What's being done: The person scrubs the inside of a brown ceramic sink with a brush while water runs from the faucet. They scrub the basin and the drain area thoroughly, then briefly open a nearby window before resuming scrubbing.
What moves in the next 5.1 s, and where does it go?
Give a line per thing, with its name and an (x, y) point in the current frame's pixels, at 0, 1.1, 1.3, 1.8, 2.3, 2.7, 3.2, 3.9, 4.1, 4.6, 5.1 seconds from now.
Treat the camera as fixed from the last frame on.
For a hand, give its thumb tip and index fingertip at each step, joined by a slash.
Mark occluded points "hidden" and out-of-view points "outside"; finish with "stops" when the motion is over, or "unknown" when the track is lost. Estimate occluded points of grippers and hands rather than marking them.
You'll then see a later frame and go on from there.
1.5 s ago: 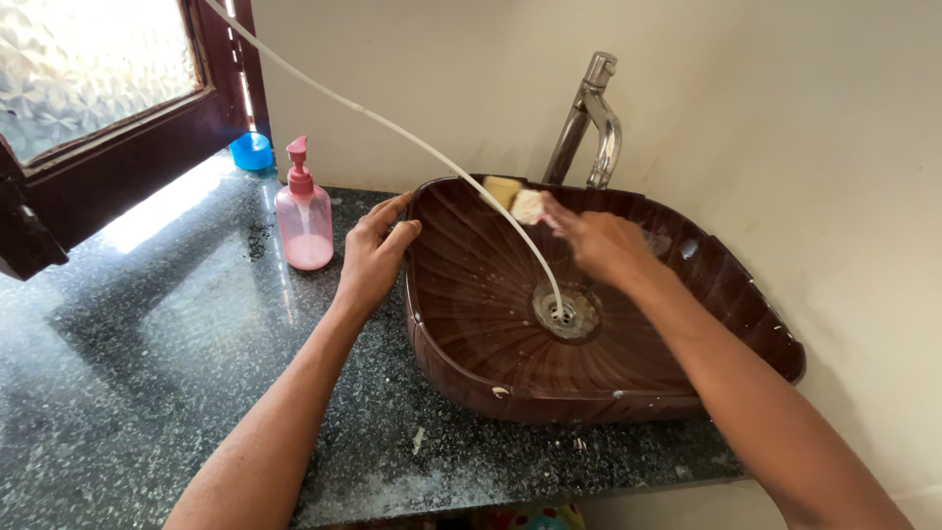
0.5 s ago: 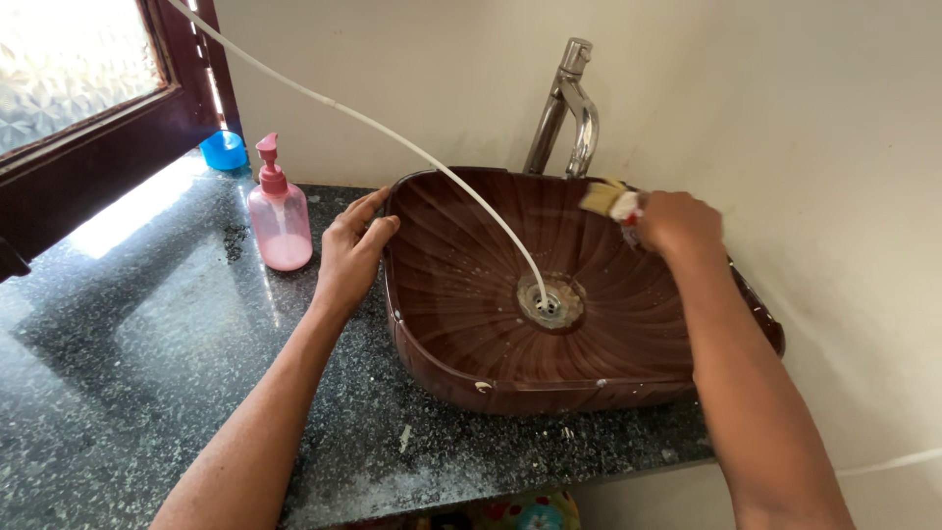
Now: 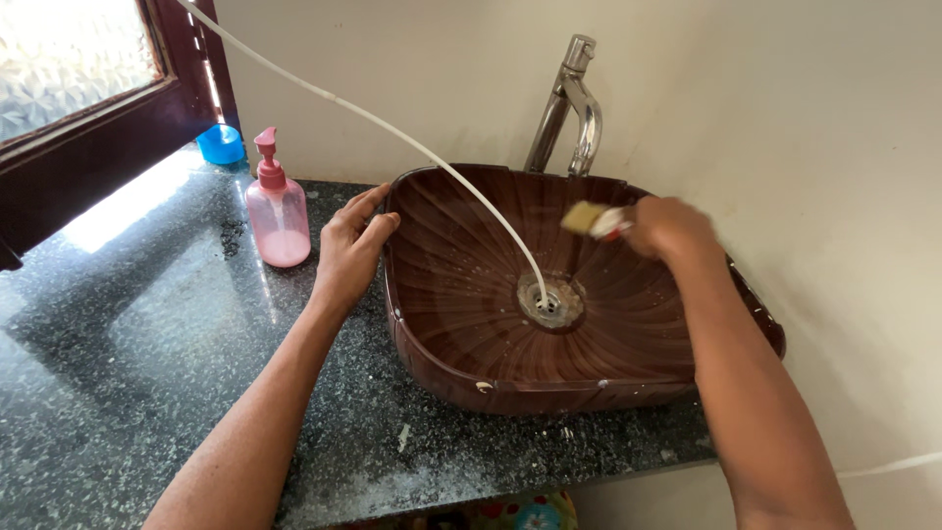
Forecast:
red-handled paintbrush: (609, 224) (548, 223) (655, 206) (515, 263) (535, 242) (574, 212) (633, 238) (701, 256) (746, 299) (735, 286) (694, 238)
right hand: (646, 240)/(635, 234) (598, 240)/(588, 223) (667, 228)/(672, 228) (558, 260)/(551, 247) (575, 249)/(565, 238) (597, 228)/(597, 214) (662, 245)/(664, 235) (735, 257)/(744, 252) (802, 278)/(796, 273) (785, 263)/(778, 267) (736, 234)/(731, 232)

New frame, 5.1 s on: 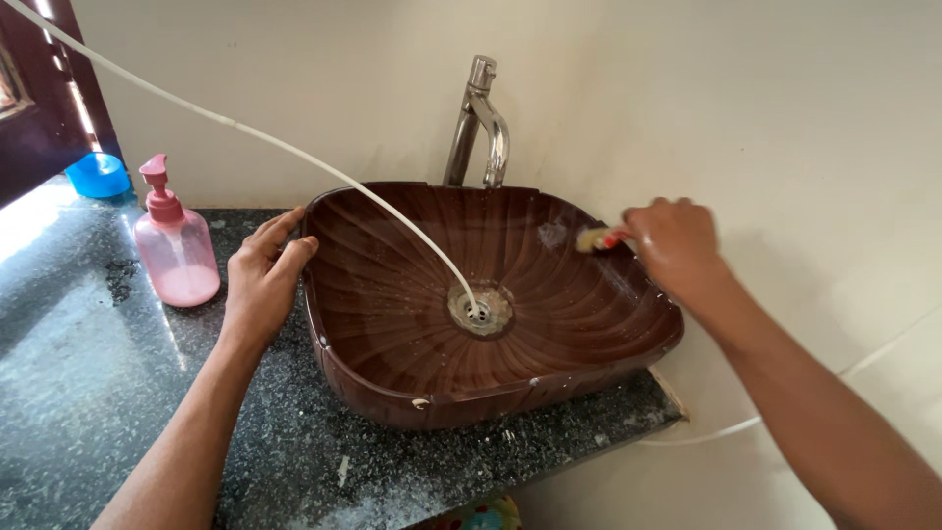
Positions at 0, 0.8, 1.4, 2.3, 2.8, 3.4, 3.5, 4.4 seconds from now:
red-handled paintbrush: (608, 240) (620, 327) (594, 307) (461, 309) (458, 303) (548, 267) (529, 271) (525, 273)
right hand: (642, 234)/(638, 233) (663, 304)/(651, 297) (589, 266)/(604, 273) (477, 326)/(469, 316) (481, 315)/(469, 301) (554, 265)/(553, 258) (548, 253)/(544, 250) (538, 248)/(541, 245)

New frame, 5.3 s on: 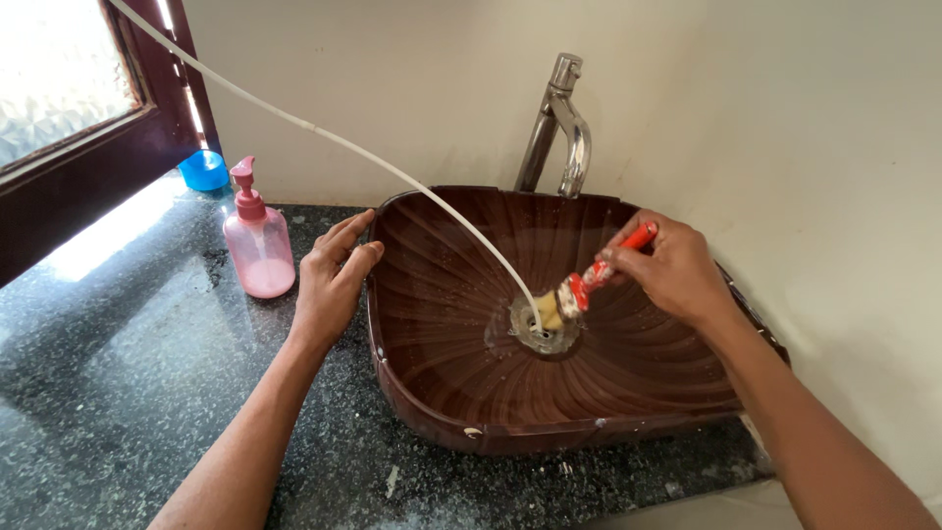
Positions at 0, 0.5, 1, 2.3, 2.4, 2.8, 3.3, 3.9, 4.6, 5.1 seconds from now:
red-handled paintbrush: (586, 284) (593, 290) (605, 276) (601, 248) (586, 269) (591, 281) (606, 246) (605, 282) (471, 331) (466, 321)
right hand: (610, 250)/(614, 250) (622, 243)/(626, 246) (620, 258)/(630, 259) (625, 220)/(632, 219) (619, 221)/(625, 222) (618, 230)/(621, 230) (630, 214)/(635, 214) (636, 224)/(639, 222) (490, 324)/(487, 304) (478, 307)/(479, 291)

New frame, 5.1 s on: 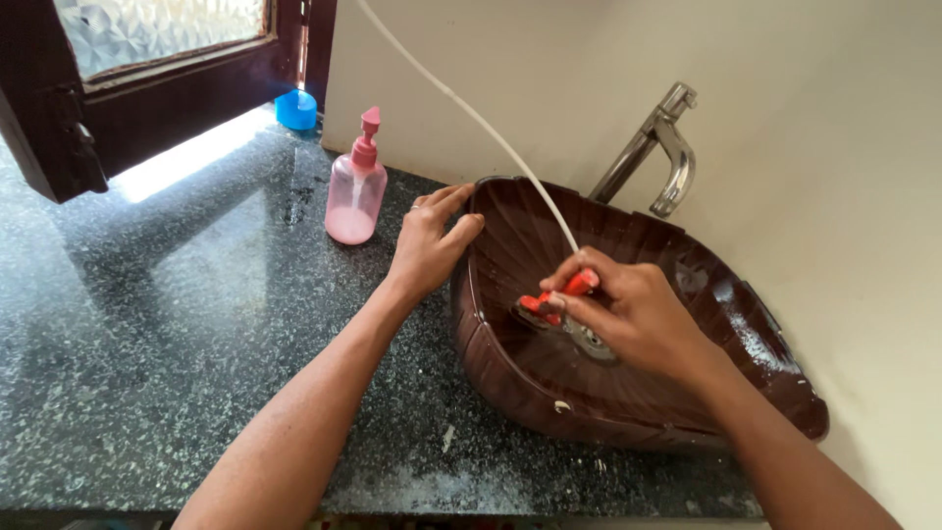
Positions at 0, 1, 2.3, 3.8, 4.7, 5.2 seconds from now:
red-handled paintbrush: (548, 303) (550, 267) (655, 307) (750, 362) (789, 363) (683, 259)
right hand: (564, 292)/(564, 279) (570, 282)/(574, 273) (682, 294)/(689, 288) (774, 297)/(778, 305) (786, 319)/(798, 315) (690, 264)/(691, 250)

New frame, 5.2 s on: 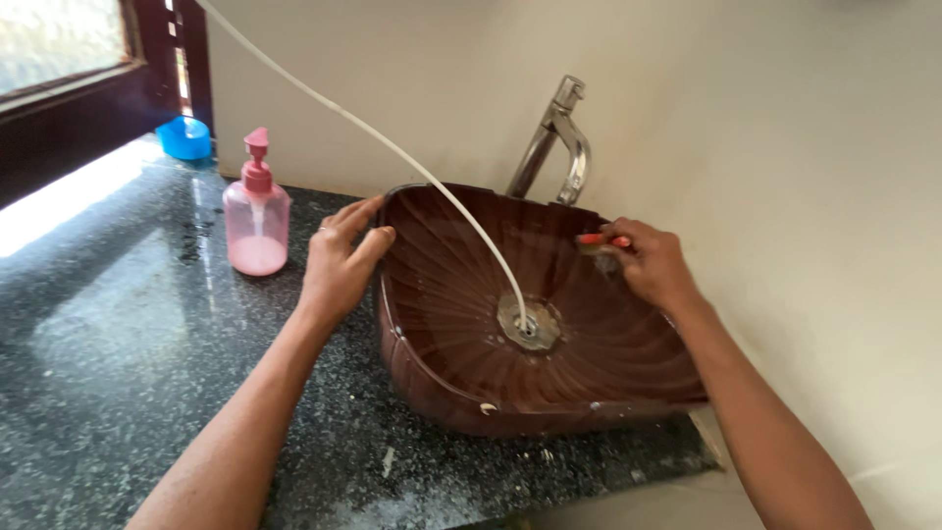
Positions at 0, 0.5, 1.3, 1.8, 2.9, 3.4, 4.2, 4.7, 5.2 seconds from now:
red-handled paintbrush: (599, 243) (510, 235) (589, 255) (514, 212) (545, 254) (539, 243) (536, 244) (538, 246) (572, 251)
wood-framed frosted glass window panel: (68, 56) (68, 56) (68, 56) (68, 56) (68, 56) (68, 56) (40, 45) (26, 18) outside
left hand: (387, 232)/(378, 197) (384, 234)/(374, 200) (393, 230)/(380, 195) (394, 231)/(383, 197) (373, 213)/(371, 201) (54, 135)/outside outside outside outside
right hand: (606, 247)/(605, 233) (569, 268)/(533, 241) (609, 271)/(612, 265) (548, 237)/(526, 212) (571, 263)/(560, 249) (564, 253)/(554, 232) (570, 259)/(553, 236) (565, 257)/(555, 239) (591, 251)/(589, 243)

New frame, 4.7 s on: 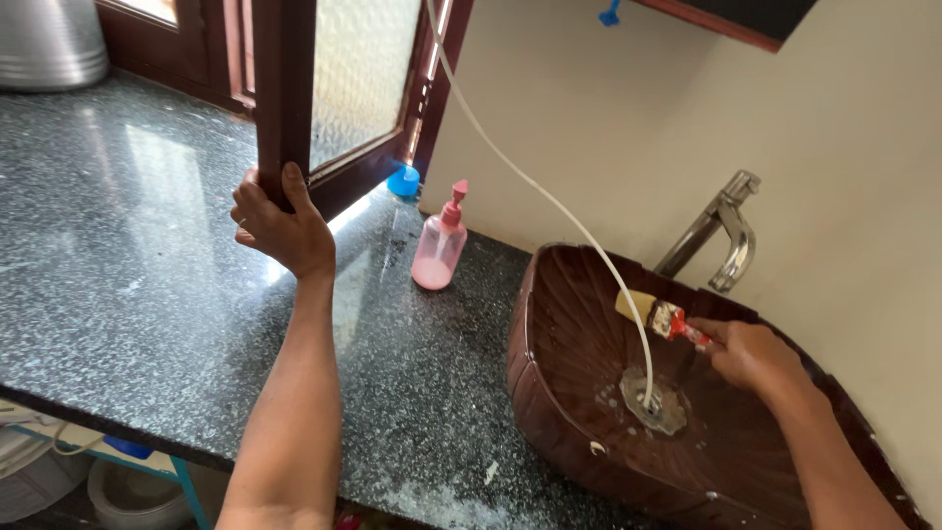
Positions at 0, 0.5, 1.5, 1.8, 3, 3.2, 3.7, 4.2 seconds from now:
red-handled paintbrush: (671, 321) (709, 336) (699, 335) (689, 332) (716, 344) (719, 345) (728, 343) (671, 329)
wood-framed frosted glass window panel: (356, 88) (320, 47) (302, 25) (303, 11) (339, 22) (336, 21) (336, 16) (313, 13)
left hand: (291, 166)/(264, 169) (249, 177)/(218, 168) (266, 209)/(232, 188) (276, 205)/(242, 199) (241, 194)/(264, 211) (242, 194)/(262, 208) (237, 195)/(259, 204) (248, 179)/(251, 193)
right hand: (701, 340)/(692, 319) (731, 342)/(731, 333) (729, 351)/(722, 332) (720, 347)/(715, 330) (743, 358)/(741, 341) (740, 358)/(743, 344) (752, 359)/(743, 335) (709, 350)/(701, 332)

